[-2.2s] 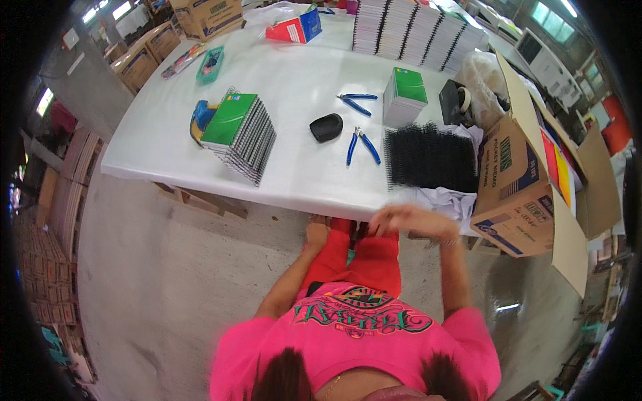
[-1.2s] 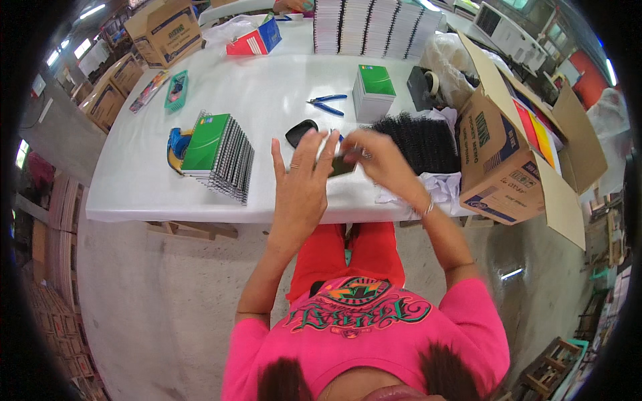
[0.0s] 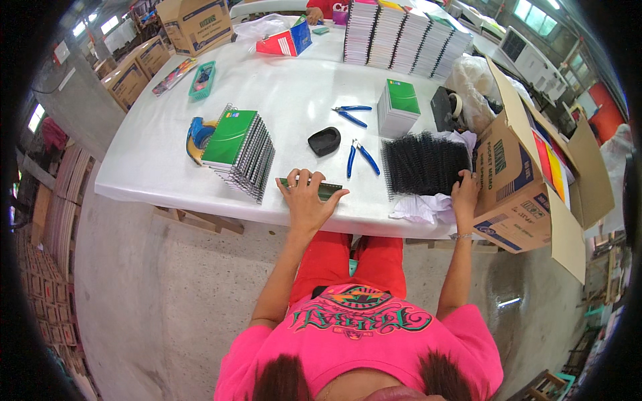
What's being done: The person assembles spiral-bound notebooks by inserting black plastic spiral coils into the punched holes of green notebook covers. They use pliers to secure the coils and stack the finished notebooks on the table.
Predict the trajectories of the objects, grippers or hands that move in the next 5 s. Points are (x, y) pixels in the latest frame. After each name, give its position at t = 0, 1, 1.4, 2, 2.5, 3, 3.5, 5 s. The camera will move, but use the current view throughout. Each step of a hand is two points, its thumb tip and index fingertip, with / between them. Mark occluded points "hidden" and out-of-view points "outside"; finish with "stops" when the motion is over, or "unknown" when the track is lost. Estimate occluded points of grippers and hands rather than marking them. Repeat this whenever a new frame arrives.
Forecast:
black spiral coil: hidden hidden hidden hidden (471, 159) (472, 159) (422, 159) (351, 179)
right hand: (458, 183)/(462, 174) (461, 182)/(467, 178) (467, 163)/(471, 160) (472, 163)/(477, 159) (473, 166)/(474, 159) (480, 165)/(480, 157) (428, 161)/(424, 153) (351, 178)/(353, 177)

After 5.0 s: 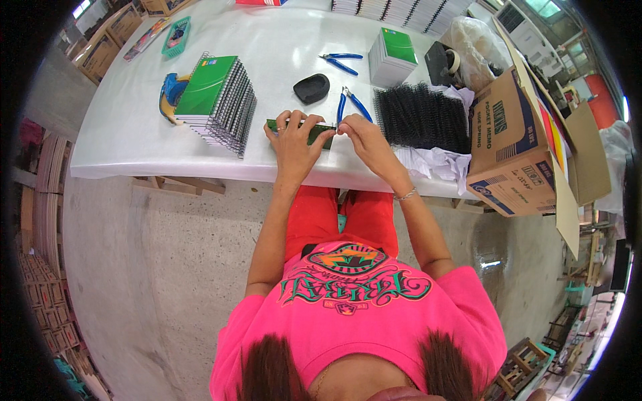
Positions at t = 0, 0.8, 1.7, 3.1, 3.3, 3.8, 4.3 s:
green pocket notebook: (302, 133) (303, 139) (298, 142) (305, 143) (306, 142) (310, 146) (314, 145)
black spiral coil: (341, 128) (344, 133) (349, 158) (356, 167) (355, 165) (353, 164) (348, 164)
black rubber pad: (311, 88) (311, 88) (318, 102) (349, 141) (349, 142) (346, 143) (352, 144)
left hand: (329, 134)/(319, 123) (309, 136)/(286, 122) (309, 146)/(284, 118) (317, 154)/(287, 111) (318, 154)/(288, 111) (313, 151)/(296, 120) (310, 146)/(300, 124)
right hand: (342, 127)/(343, 127) (337, 124)/(337, 123) (323, 116)/(331, 108) (350, 149)/(355, 148) (352, 150)/(353, 150) (357, 141)/(356, 144) (360, 148)/(359, 149)

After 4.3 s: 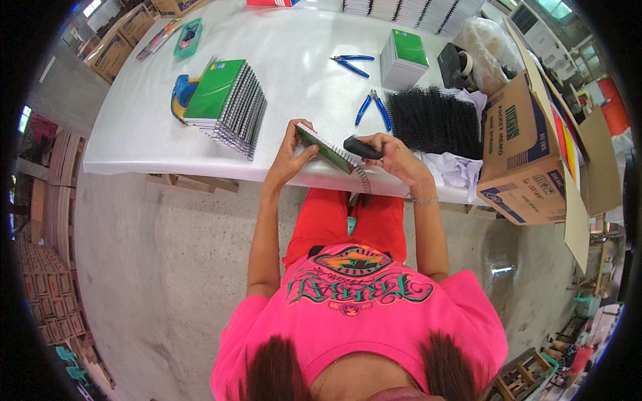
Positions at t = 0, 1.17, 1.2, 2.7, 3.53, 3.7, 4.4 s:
green pocket notebook: (324, 148) (323, 153) (323, 153) (329, 158) (311, 136) (313, 136) (320, 138)
black spiral coil: (358, 168) (354, 167) (353, 167) (341, 160) (309, 124) (311, 124) (323, 130)
black rubber pad: (362, 148) (418, 109) (404, 114) (327, 139) (336, 98) stops
blue-handled pliers: (373, 106) (373, 106) (373, 106) (373, 106) (373, 106) (369, 108) (394, 86)
left hand: (320, 149)/(311, 127) (315, 152)/(308, 130) (316, 152)/(309, 130) (320, 154)/(317, 124) (297, 141)/(289, 136) (293, 139)/(290, 136) (298, 148)/(293, 136)
right hand: (370, 152)/(369, 153) (442, 122)/(426, 121) (422, 125)/(413, 125) (341, 150)/(347, 144) (348, 105)/(372, 93) (356, 108)/(369, 94) (387, 89)/(392, 78)

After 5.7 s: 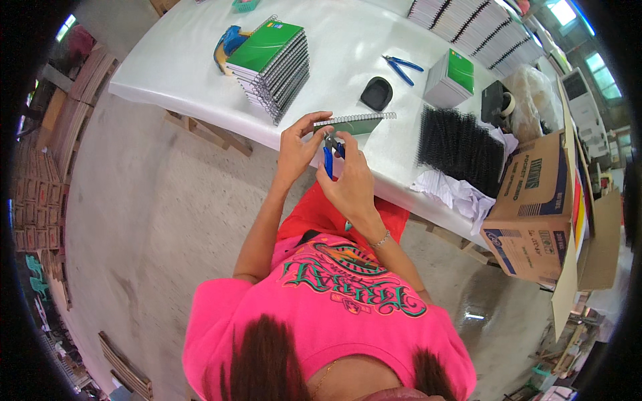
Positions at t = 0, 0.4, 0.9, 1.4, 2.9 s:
green pocket notebook: (351, 126) (354, 127) (352, 124) (298, 60) (276, 39)
black spiral coil: (355, 118) (356, 118) (350, 114) (297, 32) (259, 29)
blue-handled pliers: (332, 151) (320, 149) (333, 162) (400, 124) (391, 122)
left hand: (327, 126)/(330, 114) (322, 129)/(330, 117) (320, 131)/(327, 116) (267, 65)/(256, 48) (283, 38)/(254, 14)
right hand: (325, 165)/(341, 137) (322, 160)/(332, 133) (333, 146)/(326, 144) (387, 113)/(404, 104) (391, 109)/(398, 107)

